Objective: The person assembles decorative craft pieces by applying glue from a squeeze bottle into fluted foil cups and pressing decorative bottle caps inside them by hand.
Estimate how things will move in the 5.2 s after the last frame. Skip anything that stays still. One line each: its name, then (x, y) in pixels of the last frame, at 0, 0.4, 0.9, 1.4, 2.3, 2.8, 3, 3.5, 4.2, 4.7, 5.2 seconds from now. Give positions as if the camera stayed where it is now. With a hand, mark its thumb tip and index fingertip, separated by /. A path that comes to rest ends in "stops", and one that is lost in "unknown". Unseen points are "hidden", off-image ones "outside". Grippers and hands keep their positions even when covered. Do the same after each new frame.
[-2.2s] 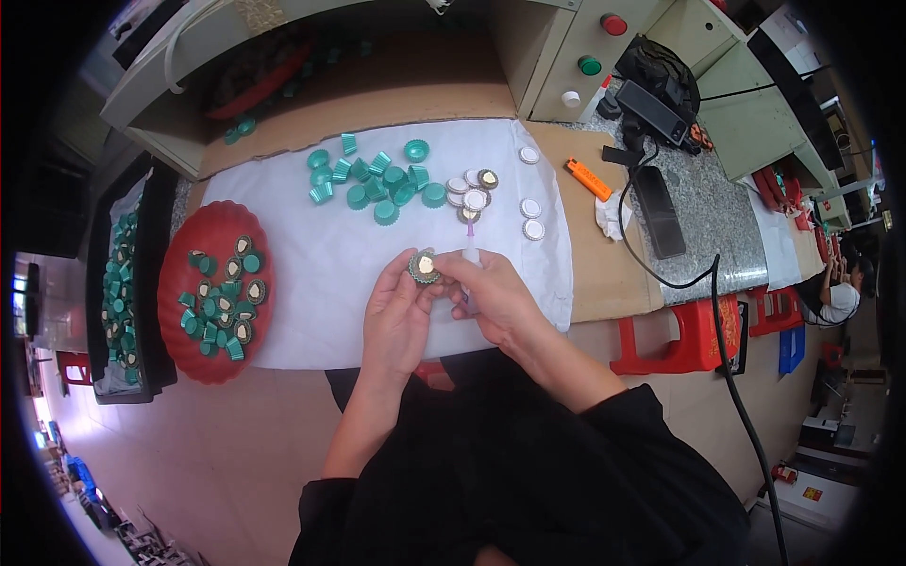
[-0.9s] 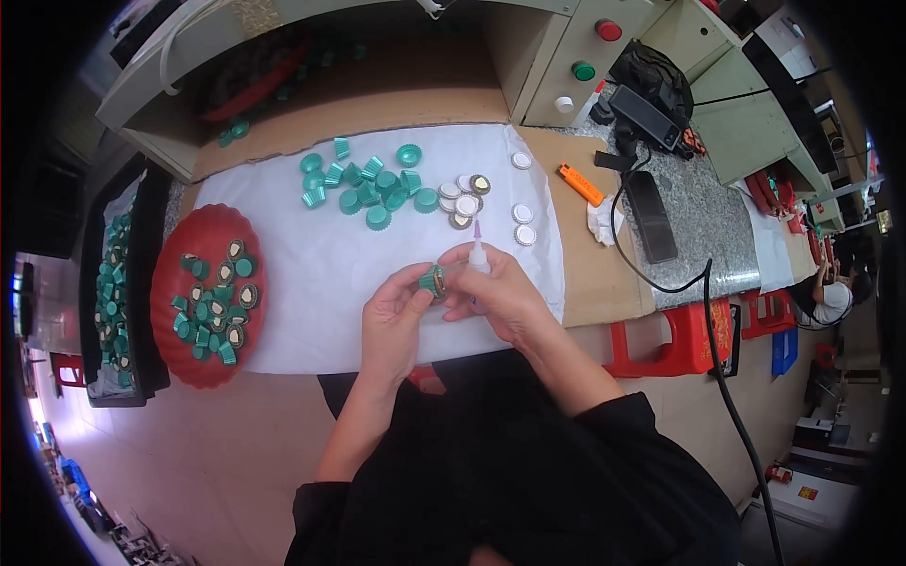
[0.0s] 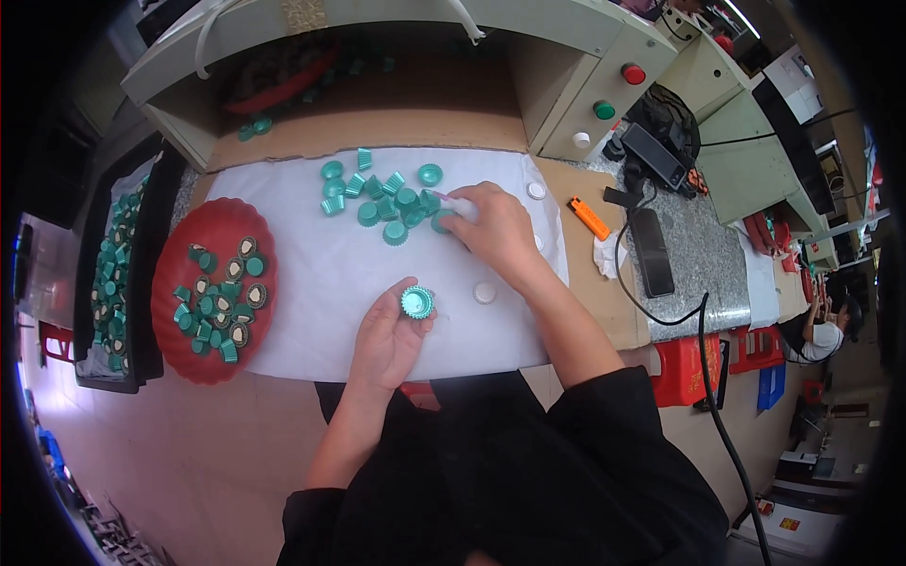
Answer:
translucent glue bottle with pink nozzle: (466, 209) (511, 221) (516, 244) (517, 263) (504, 311) (496, 317) (494, 317) (491, 324) (492, 327) (485, 330) (471, 338)
green fluted foil cup: (416, 301) (415, 296) (416, 300) (422, 301) (439, 314) stops
bronze and cream decorative cap with white underside: (479, 229) (479, 229) (496, 263) (497, 265) (466, 306) (456, 312) (455, 312) (450, 312) (448, 315) stops
left hand: (387, 294)/(413, 280) (398, 300)/(413, 275) (400, 303)/(413, 278) (400, 304)/(415, 282) (436, 330)/(437, 297) (420, 320)/(429, 295) (423, 321)/(433, 295) (427, 321)/(434, 296) (429, 321)/(437, 297) (430, 322)/(441, 299) (439, 319)/(448, 298)
right hand: (453, 222)/(460, 204) (492, 238)/(496, 217) (503, 260)/(504, 252) (502, 283)/(504, 257) (472, 328)/(468, 292) (459, 336)/(461, 297) (458, 337)/(462, 299) (458, 334)/(456, 298) (459, 336)/(454, 300) (455, 340)/(449, 305) (470, 339)/(446, 306)

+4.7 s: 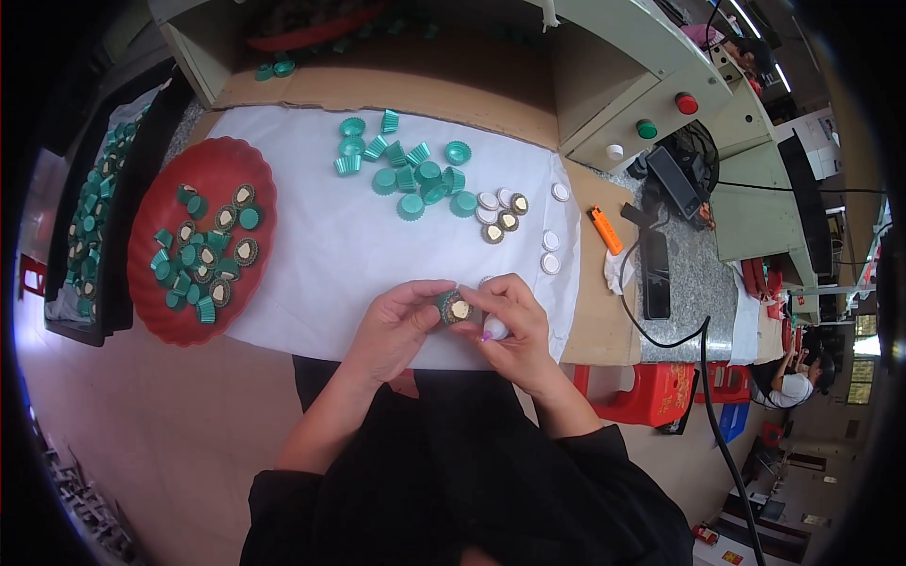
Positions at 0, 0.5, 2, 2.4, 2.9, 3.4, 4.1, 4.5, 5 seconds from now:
translucent glue bottle with pink nozzle: (495, 327) (477, 332) (548, 286) (555, 290) (549, 286) (526, 291) (515, 279) (485, 299) (483, 297)
green fluted foil cup: (452, 307) (448, 303) (218, 243) (246, 243) (204, 251) hidden hidden hidden hidden
bronze and cream decorative cap with white underside: (457, 308) (453, 309) (221, 237) (246, 240) hidden hidden hidden hidden hidden
green fluted foil cup: (411, 208) (411, 208) (411, 208) (411, 208) (411, 208) (406, 209) (413, 278) stops
left hand: (438, 308)/(452, 286) (448, 307)/(458, 285) (226, 245)/(215, 234) (235, 240)/(239, 217) (219, 247)/(203, 235) (414, 224)/(407, 197) (389, 273)/(418, 260) stops
right hand: (460, 331)/(463, 295) (473, 332)/(458, 295) (519, 283)/(517, 277) (522, 288)/(520, 286) (520, 286)/(519, 282) (536, 282)/(525, 273) (501, 287)/(511, 263) (463, 309)/(490, 281) (465, 305)/(487, 278)

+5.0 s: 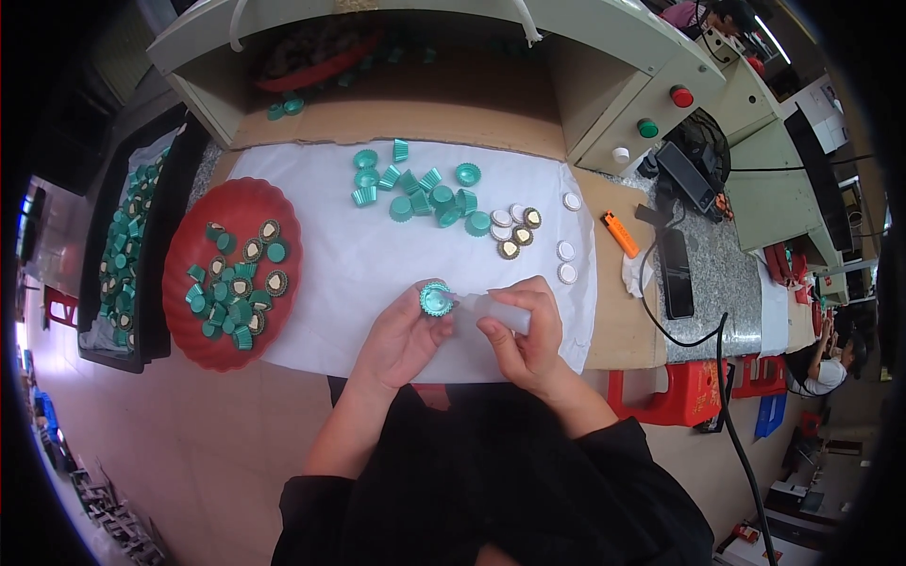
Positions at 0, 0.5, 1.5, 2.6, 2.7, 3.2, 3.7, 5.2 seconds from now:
translucent glue bottle with pink nozzle: (500, 313) (502, 311) (534, 292) (529, 285) (523, 277) (518, 290) (518, 321) (500, 330)
bronze and cream decorative cap with white underside: hidden hidden hidden (503, 295) (499, 294) (501, 292) (484, 309) (465, 318)
green fluted foil cup: (436, 299) (439, 299) (436, 299) (440, 307) (442, 308) (449, 310) (457, 313) (458, 318)
left hand: (412, 292)/(440, 287) (416, 293)/(439, 284) (414, 295)/(442, 286) (415, 299)/(441, 290) (417, 300)/(443, 291) (428, 308)/(447, 294) (440, 311)/(459, 292) (450, 318)/(467, 297)
right hand: (484, 321)/(501, 294) (488, 322)/(505, 296) (518, 300)/(529, 277) (521, 292)/(515, 280) (513, 290)/(507, 277) (498, 305)/(518, 287) (491, 330)/(490, 295) (481, 336)/(471, 305)

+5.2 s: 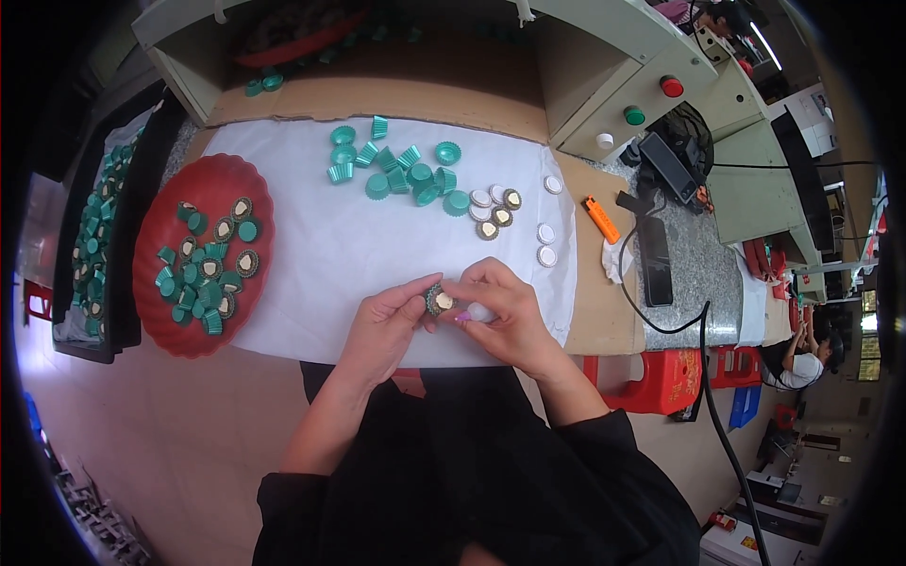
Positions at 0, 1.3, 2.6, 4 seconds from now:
translucent glue bottle with pink nozzle: (478, 313) (475, 296) (490, 303) (506, 285)
green fluted foil cup: (340, 173) (340, 173) (341, 169) (405, 286)
left hand: (426, 299)/(444, 278) (428, 293)/(430, 273) (343, 179)/(323, 161) (383, 272)/(407, 265)
right hand: (459, 319)/(448, 287) (446, 300)/(441, 289) (480, 283)/(466, 286) (491, 298)/(505, 272)

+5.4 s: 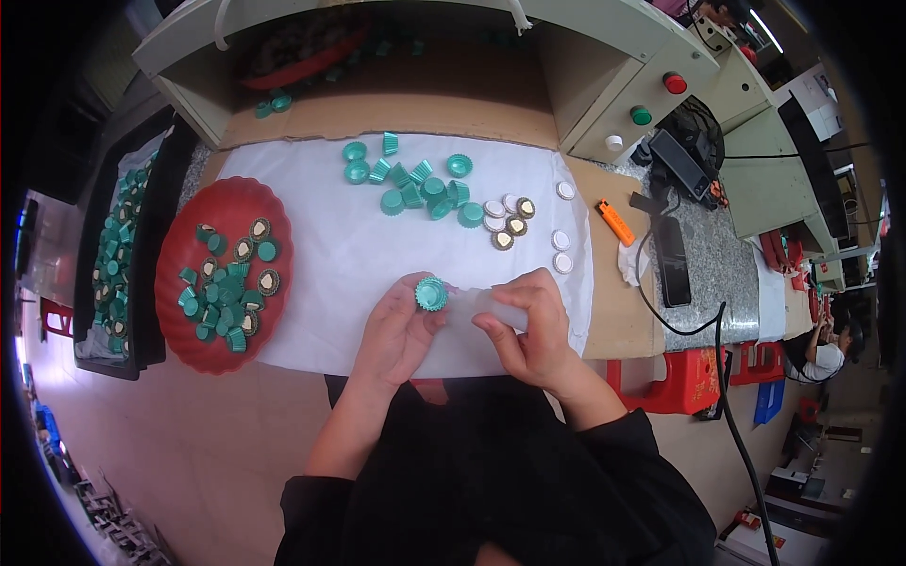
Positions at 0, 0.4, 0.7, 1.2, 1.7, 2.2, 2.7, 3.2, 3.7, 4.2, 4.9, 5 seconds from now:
translucent glue bottle with pink nozzle: (498, 310) (509, 304) (503, 298) (535, 274) (600, 263) (584, 255) (538, 276) (519, 312) (496, 317) stops
green fluted foil cup: (430, 293) (438, 298) (435, 300) (431, 297) (426, 298) (427, 299) (440, 301) (452, 305) stops
bronze and cream decorative cap with white underside: (562, 262) (562, 262) (562, 262) (562, 262) (562, 262) (553, 255) (518, 279) (483, 307) (461, 311) stops
left hand: (406, 291)/(431, 278) (414, 293)/(434, 279) (413, 290)/(440, 282) (408, 291)/(435, 278) (404, 291)/(427, 280) (404, 291)/(428, 280) (411, 294)/(433, 283) (435, 302)/(452, 283) (436, 307)/(455, 288) (435, 307)/(455, 289) (440, 310)/(455, 292) (444, 310)/(456, 292)
right hand: (480, 321)/(502, 297) (490, 317)/(508, 290) (484, 306)/(499, 287) (526, 288)/(528, 264) (584, 273)/(589, 255) (558, 265)/(558, 261) (521, 291)/(532, 270) (490, 325)/(491, 289) (469, 330)/(471, 296) stops

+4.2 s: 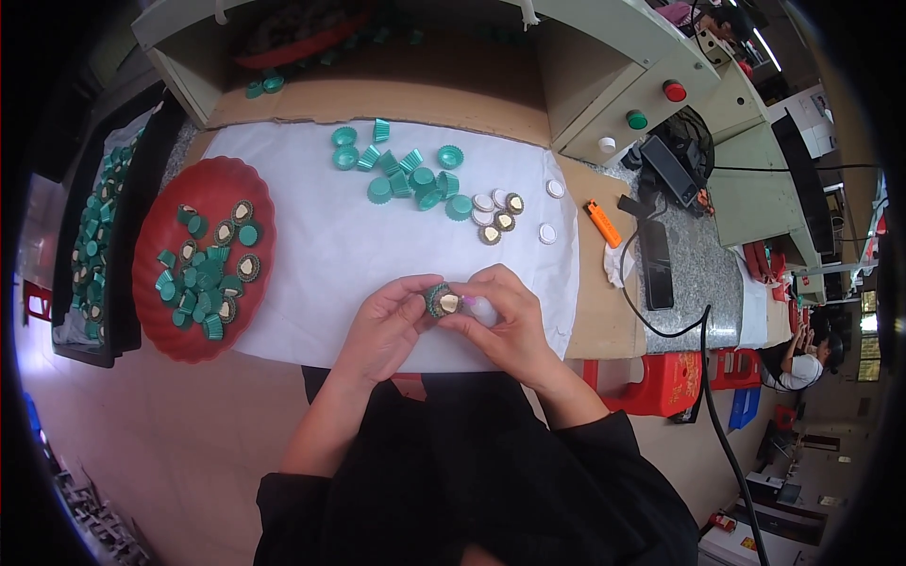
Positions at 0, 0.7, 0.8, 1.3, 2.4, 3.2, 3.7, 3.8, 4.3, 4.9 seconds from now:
translucent glue bottle with pink nozzle: (480, 310) (475, 312) (477, 311) (473, 304) (473, 291) (466, 290) (467, 290) (466, 289) (508, 284) (519, 244)
green fluted foil cup: (439, 300) (436, 301) (437, 299) (436, 300) (430, 281) (421, 283) (427, 285) (426, 285) (425, 284) (209, 261)
bronze and cream decorative cap with white underside: (446, 301) (445, 303) (447, 302) (440, 305) (435, 286) (427, 288) (429, 285) (429, 284) (431, 281) hidden
left hand: (420, 299)/(440, 282) (425, 303)/(440, 285) (428, 302)/(441, 285) (438, 305)/(440, 286) (426, 286)/(423, 270) (419, 288)/(419, 277) (417, 292)/(419, 283) (415, 292)/(418, 284) (411, 280)/(424, 263) (221, 254)/(208, 236)
right hand: (450, 322)/(457, 289) (447, 322)/(449, 289) (449, 322)/(452, 290) (447, 320)/(448, 287) (447, 287)/(441, 279) (437, 289)/(435, 280) (438, 290)/(435, 282) (437, 290)/(434, 282) (486, 277)/(479, 272) (499, 242)/(490, 232)

